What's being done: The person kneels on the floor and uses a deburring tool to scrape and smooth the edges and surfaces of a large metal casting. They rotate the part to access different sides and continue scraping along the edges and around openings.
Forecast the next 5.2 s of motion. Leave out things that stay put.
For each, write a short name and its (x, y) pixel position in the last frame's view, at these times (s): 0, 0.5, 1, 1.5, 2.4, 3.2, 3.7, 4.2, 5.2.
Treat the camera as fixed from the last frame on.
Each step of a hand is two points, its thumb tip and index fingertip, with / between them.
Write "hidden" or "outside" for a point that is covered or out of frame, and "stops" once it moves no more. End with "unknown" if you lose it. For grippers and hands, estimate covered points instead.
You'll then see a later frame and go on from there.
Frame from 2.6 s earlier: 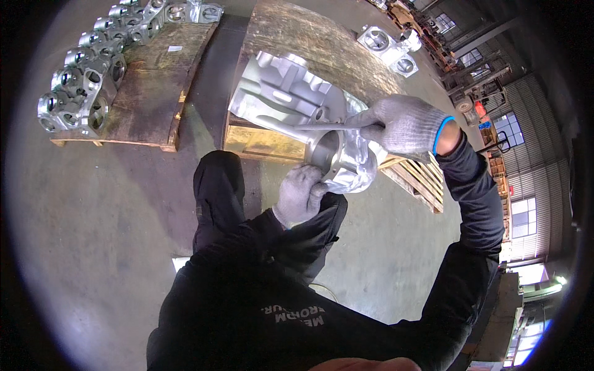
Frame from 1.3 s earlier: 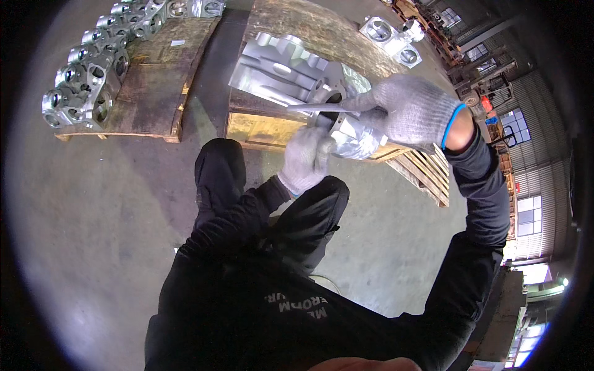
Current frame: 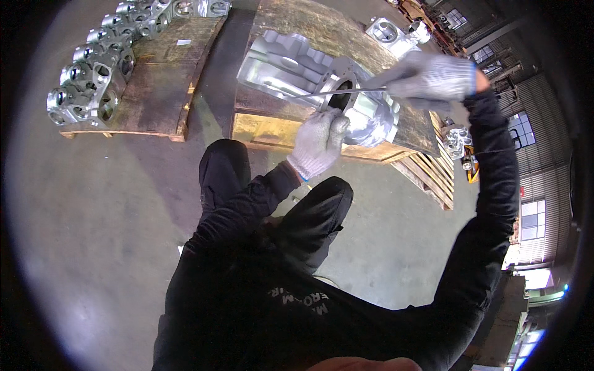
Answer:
large silver metal casting: (320, 85) (326, 79) (321, 70) (322, 61) (332, 65) (328, 73) (331, 80) (334, 83) (347, 84)
long metal deburring file: (343, 92) (350, 65) (366, 43) (360, 19) (358, 20) (367, 48) (386, 81) (376, 83) (378, 90)
left hand: (343, 121)/(339, 116) (351, 96)/(346, 98) (359, 59)/(358, 72) (361, 44)/(357, 50) (278, 38)/(249, 21) (274, 72)/(247, 68) (287, 82)/(253, 75) (274, 95)/(248, 74) (259, 101)/(243, 80)
right hand: (385, 92)/(378, 85) (394, 77)/(378, 66) (395, 52)/(384, 45) (385, 40)/(376, 27) (382, 32)/(385, 30) (402, 69)/(390, 59) (411, 99)/(401, 85) (410, 131)/(401, 113) (402, 126)/(390, 102)

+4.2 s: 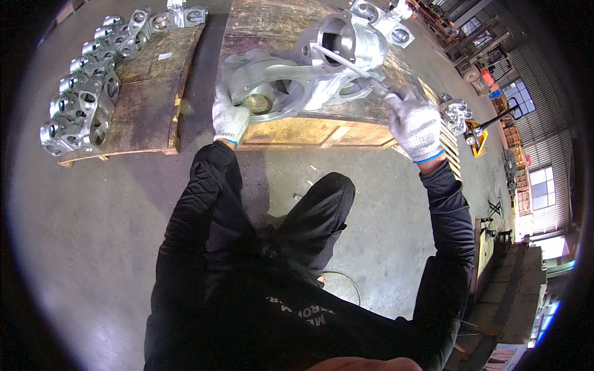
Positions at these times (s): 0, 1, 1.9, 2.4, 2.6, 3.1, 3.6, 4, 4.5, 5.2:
long metal deburring file: (353, 68) (356, 75) (327, 75) (327, 81) (319, 70) (318, 88) (303, 65) (275, 54) (272, 86) (255, 94)
left hand: (251, 96)/(223, 80) (237, 105)/(219, 87) (241, 111)/(221, 89) (242, 112)/(217, 89) (243, 113)/(221, 90) (250, 105)/(234, 86) (255, 108)/(233, 81) (255, 107)/(233, 81) (260, 107)/(240, 86) (255, 99)/(231, 75)
right hand: (398, 113)/(384, 95) (388, 110)/(371, 85) (358, 112)/(349, 96) (339, 113)/(336, 92) (321, 117)/(323, 98) (323, 112)/(326, 92) (308, 102)/(309, 81) (288, 98)/(289, 76) (283, 114)/(281, 91) (274, 124)/(267, 102)

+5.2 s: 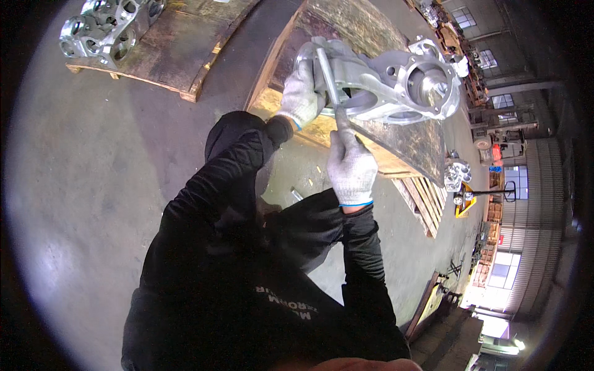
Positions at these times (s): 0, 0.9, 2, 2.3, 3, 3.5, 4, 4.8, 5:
long metal deburring file: (331, 88) (396, 112) (413, 120) (413, 125) (410, 117) (410, 115) (417, 119) (404, 76) (380, 64)
left hand: (317, 88)/(307, 53) (365, 119)/(357, 117) (404, 94)/(398, 113) (404, 98)/(399, 118) (397, 91)/(392, 113) (396, 90)/(395, 116) (406, 91)/(400, 112) (387, 83)/(380, 106) (349, 74)/(344, 71)
right hand: (335, 125)/(340, 102) (398, 151)/(400, 134) (428, 145)/(421, 129) (426, 145)/(422, 130) (425, 142)/(415, 133) (421, 145)/(419, 129) (424, 141)/(421, 126) (424, 96)/(422, 88) (390, 70)/(396, 75)

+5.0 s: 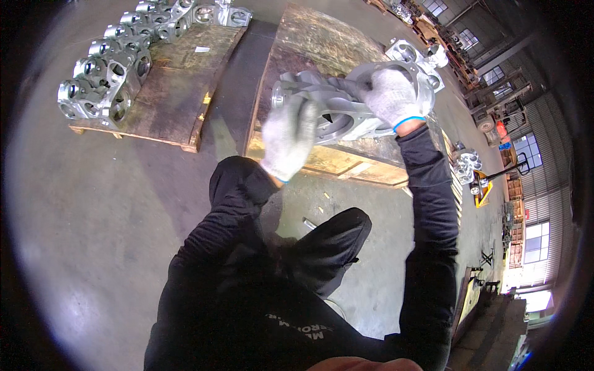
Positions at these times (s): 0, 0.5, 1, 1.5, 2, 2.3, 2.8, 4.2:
long metal deburring file: (349, 83) (338, 89) (348, 92) (346, 76) (338, 82) (330, 87) (320, 84) (292, 75)
left hand: (314, 104)/(311, 102) (322, 117)/(314, 90) (305, 114)/(314, 90) (310, 117)/(315, 92) (313, 116)/(314, 93) (316, 118)/(315, 94) stops
right hand: (359, 87)/(367, 89) (355, 92)/(358, 89) (363, 96)/(359, 93) (343, 82)/(356, 81) (345, 76)/(351, 85) (341, 85)/(351, 90) (334, 91)/(330, 81) (306, 80)/(304, 76)

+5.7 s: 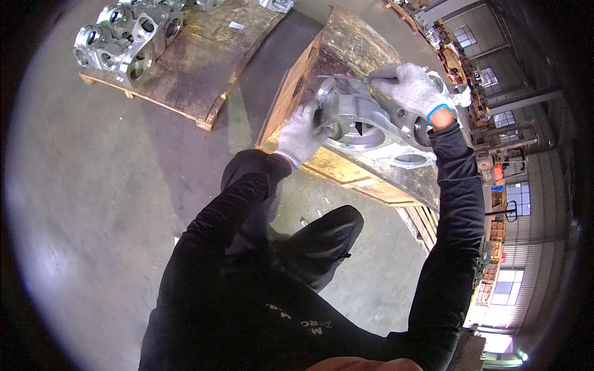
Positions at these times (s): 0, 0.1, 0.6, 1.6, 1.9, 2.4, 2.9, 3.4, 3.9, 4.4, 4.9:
long metal deburring file: (355, 79) (350, 78) (342, 73) (350, 78) (351, 84) (345, 99) (320, 109) (324, 162) (324, 165) (348, 172) (350, 174)
left hand: (330, 127)/(315, 96) (326, 130)/(315, 107) (325, 116)/(319, 103) (322, 116)/(314, 104) (317, 120)/(307, 109) (313, 157)/(312, 145) (312, 152)/(314, 156) (323, 141)/(323, 150) (317, 131)/(314, 146) (343, 149)/(340, 164) (349, 147)/(345, 154)
right hand: (377, 83)/(374, 77) (368, 85)/(365, 78) (366, 80)/(361, 68) (375, 84)/(371, 72) (374, 93)/(375, 78) (373, 111)/(369, 105) (339, 138)/(340, 127) (327, 195)/(319, 186) (334, 184)/(321, 174) (337, 205)/(344, 187) (348, 200)/(348, 182)

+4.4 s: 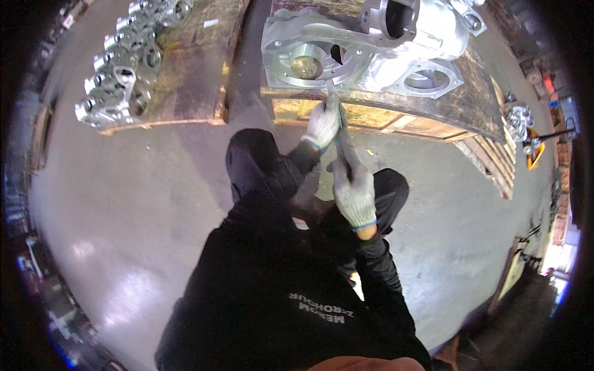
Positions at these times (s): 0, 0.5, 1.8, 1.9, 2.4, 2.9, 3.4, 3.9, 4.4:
long metal deburring file: (341, 119) (342, 120) (342, 83) (341, 85) (346, 84) (350, 85) (356, 80) (359, 80) (351, 93)
left hand: (335, 93)/(342, 111) (340, 88)/(345, 98) (310, 60)/(328, 79) (310, 60)/(328, 79) (315, 61)/(331, 79) (324, 68)/(344, 84) (335, 68)/(354, 80) (343, 68)/(359, 81) (335, 73)/(349, 89)
right hand: (336, 162)/(344, 138) (347, 152)/(345, 130) (360, 98)/(360, 84) (359, 98)/(359, 86) (367, 92)/(365, 80) (375, 95)/(371, 79) (380, 94)/(371, 79) (391, 96)/(375, 82) (371, 105)/(368, 94)

